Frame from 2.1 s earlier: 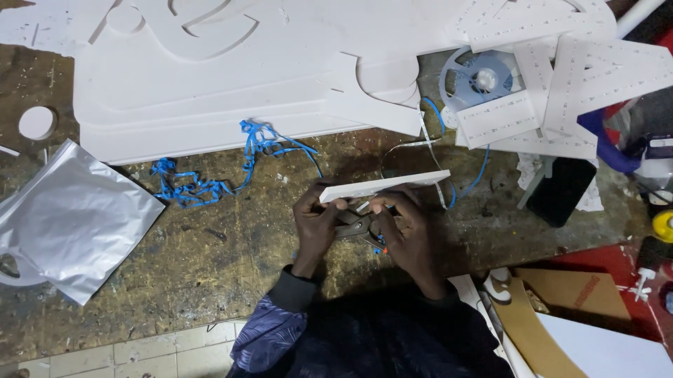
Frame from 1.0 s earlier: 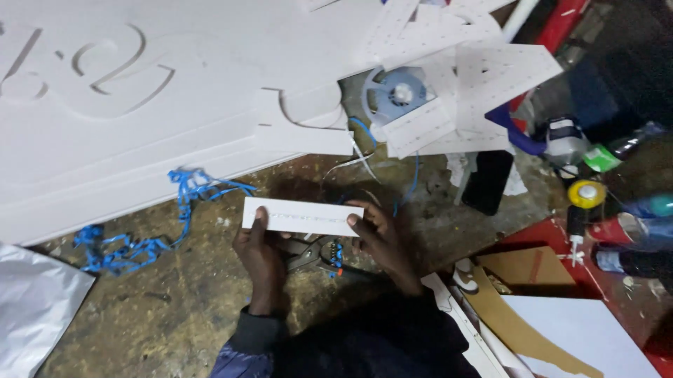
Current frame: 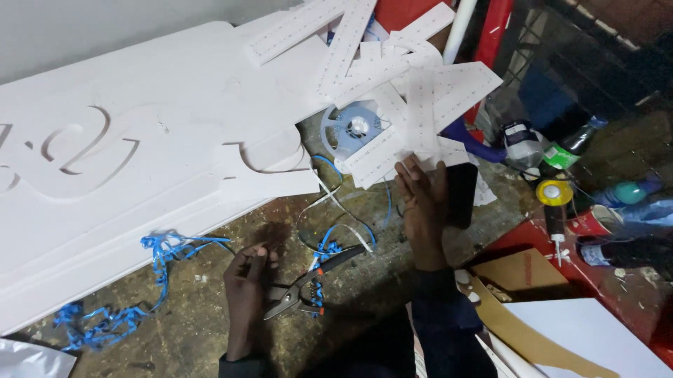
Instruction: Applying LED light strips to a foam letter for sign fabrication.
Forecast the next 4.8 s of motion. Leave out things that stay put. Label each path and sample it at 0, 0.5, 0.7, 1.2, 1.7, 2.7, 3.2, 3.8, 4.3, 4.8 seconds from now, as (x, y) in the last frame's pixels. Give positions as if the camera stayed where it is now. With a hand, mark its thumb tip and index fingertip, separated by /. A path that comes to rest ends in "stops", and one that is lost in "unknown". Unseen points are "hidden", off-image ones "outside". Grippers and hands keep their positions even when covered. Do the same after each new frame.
white LED strip: (334, 200) (343, 216) (335, 212) (315, 263) (304, 252) (301, 271) (293, 285) (322, 258) (291, 279) (285, 288)
short curl of blue backing tape: (321, 268) (321, 268) (321, 268) (315, 284) (313, 284) (288, 260) (269, 259) (261, 263) (231, 270) (271, 265)
left hand: (264, 249)/(267, 248) (273, 259)/(275, 257) (286, 265)/(285, 259) (293, 250)/(309, 232) (309, 267)/(319, 272) (275, 262)/(273, 236) (253, 256)/(259, 254) (219, 261)/(213, 265) (284, 267)/(285, 258) (263, 272)/(267, 266)
right hand: (410, 176)/(439, 157) (362, 230)/(366, 213) (348, 234)/(343, 226) (336, 278)/(332, 262) (323, 252)/(315, 242) (309, 274)/(310, 274) (306, 288)/(308, 290) (327, 266)/(325, 257) (298, 287)/(288, 255) (285, 282)/(280, 278)

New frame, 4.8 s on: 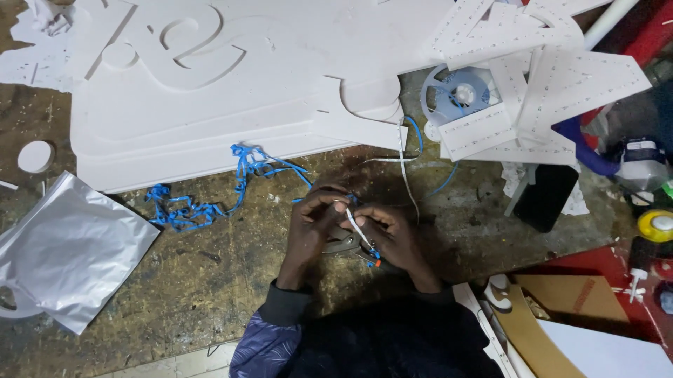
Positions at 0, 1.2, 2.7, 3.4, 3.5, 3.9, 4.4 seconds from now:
white foam letter r: (353, 125) (353, 125) (328, 228) (327, 216) (326, 216) (320, 206) (322, 208)
white LED strip: (356, 226) (366, 209) (376, 200) (352, 219) (355, 216) (359, 210) (387, 203)
short curl of blue backing tape: (353, 200) (409, 169) stops
left hand: (345, 203)/(348, 200) (325, 161)/(308, 128) (346, 242)/(357, 216) (346, 214)/(350, 184) (335, 200)/(332, 171) (342, 222)/(325, 192) (326, 213)/(292, 181)
right hand: (353, 221)/(347, 217) (368, 219)/(361, 224) (389, 210)/(383, 204) (357, 230)/(349, 232) (358, 228)/(349, 226) (358, 223)/(349, 220) (380, 213)/(383, 195)

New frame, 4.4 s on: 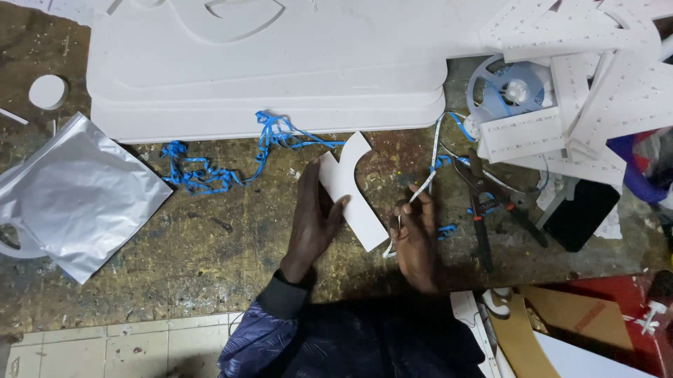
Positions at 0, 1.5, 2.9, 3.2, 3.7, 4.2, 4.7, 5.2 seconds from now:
white foam letter r: (349, 194) (378, 190) (364, 200) stops
white LED strip: (414, 197) (419, 200) (332, 185) stops
left hand: (349, 199)/(318, 160) (338, 222)/(344, 181) (310, 179)/(319, 164) (312, 179)/(319, 163) (325, 181)/(322, 166) (313, 176)/(318, 165) (316, 178)/(319, 165) (325, 180)/(319, 164)
right hand: (406, 207)/(410, 188) (428, 210)/(422, 198) (344, 187)/(336, 184) stops

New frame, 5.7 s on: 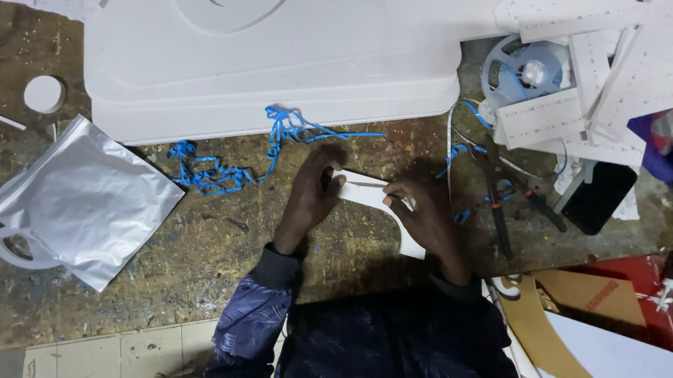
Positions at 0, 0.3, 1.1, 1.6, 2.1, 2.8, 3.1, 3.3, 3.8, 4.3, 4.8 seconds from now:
white LED strip: (368, 185) (373, 188) (381, 189) (381, 191) (383, 191) (394, 195) (399, 197) (396, 197) (400, 198) (415, 202) (391, 171)
left hand: (346, 177)/(340, 168) (345, 176)/(338, 171) (345, 176)/(339, 173) (343, 176)/(335, 171) (346, 176)/(337, 174) (418, 226)/(414, 196) (396, 227)/(393, 191) (384, 223)/(377, 187) (396, 211)/(395, 176) (402, 219)/(411, 203) (387, 212)/(371, 192)
right hand: (387, 200)/(385, 192) (393, 201)/(391, 194) (414, 197)/(414, 194) (413, 198)/(411, 196) (414, 197)/(413, 192) (414, 203)/(414, 199) (413, 203)/(413, 202) (414, 202)/(412, 201) (414, 197)/(415, 195) (426, 202)/(435, 199) (401, 174)/(401, 175)

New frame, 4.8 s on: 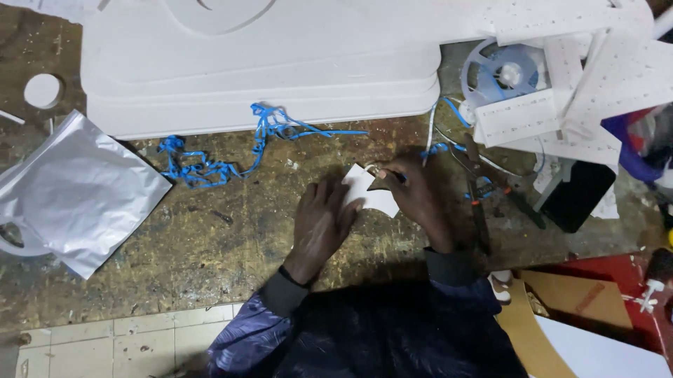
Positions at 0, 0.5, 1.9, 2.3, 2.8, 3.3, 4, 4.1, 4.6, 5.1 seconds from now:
white LED strip: (372, 168) (370, 171) (394, 158) (371, 174) (367, 179) (371, 186) (347, 166) (347, 167) (344, 171) (344, 172)
short curl of blue backing tape: (439, 149) (439, 149) (459, 141) (452, 174) stops
left hand: (364, 205)/(350, 187) (368, 175)/(367, 157) (360, 174)/(358, 172) (373, 172)/(365, 169) (360, 177)/(357, 172) (363, 190)/(375, 156) (340, 172)/(343, 161) (340, 173)/(344, 159) (340, 173)/(345, 161) (343, 171)/(347, 164)
right hand: (381, 171)/(382, 172) (381, 170)/(377, 174) (454, 186)/(455, 163) (378, 182)/(376, 172) (365, 193)/(363, 179) (365, 185)/(364, 177) (347, 165)/(347, 156) (350, 170)/(350, 160) (351, 187)/(346, 182) (356, 196)/(345, 183)

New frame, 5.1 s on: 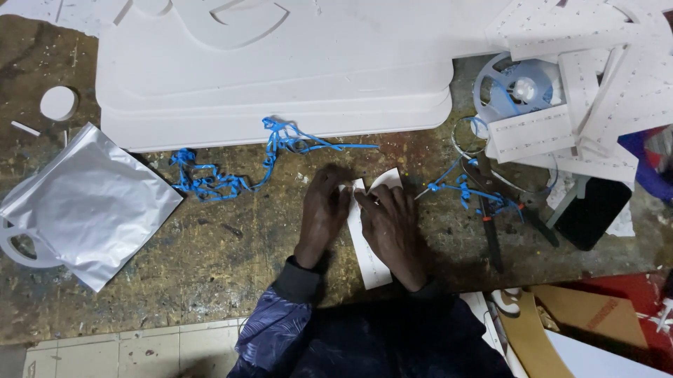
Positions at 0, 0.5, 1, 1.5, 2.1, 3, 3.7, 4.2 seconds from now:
white LED strip: (353, 188) (354, 187) (354, 188) (353, 188) (353, 188) (364, 196) (365, 201) (371, 206)
left hand: (353, 187)/(357, 180) (351, 190)/(355, 184) (349, 188)/(356, 183) (349, 189)/(355, 182) (350, 190)/(358, 185) (357, 188)/(354, 186) (362, 193)/(351, 179) (364, 198)/(364, 193)
right hand: (366, 212)/(354, 199) (370, 208)/(355, 199) (366, 212)/(354, 199) (363, 213)/(354, 195) (364, 213)/(353, 195) (370, 216)/(363, 192) (381, 217)/(367, 208) (380, 206)/(377, 205)

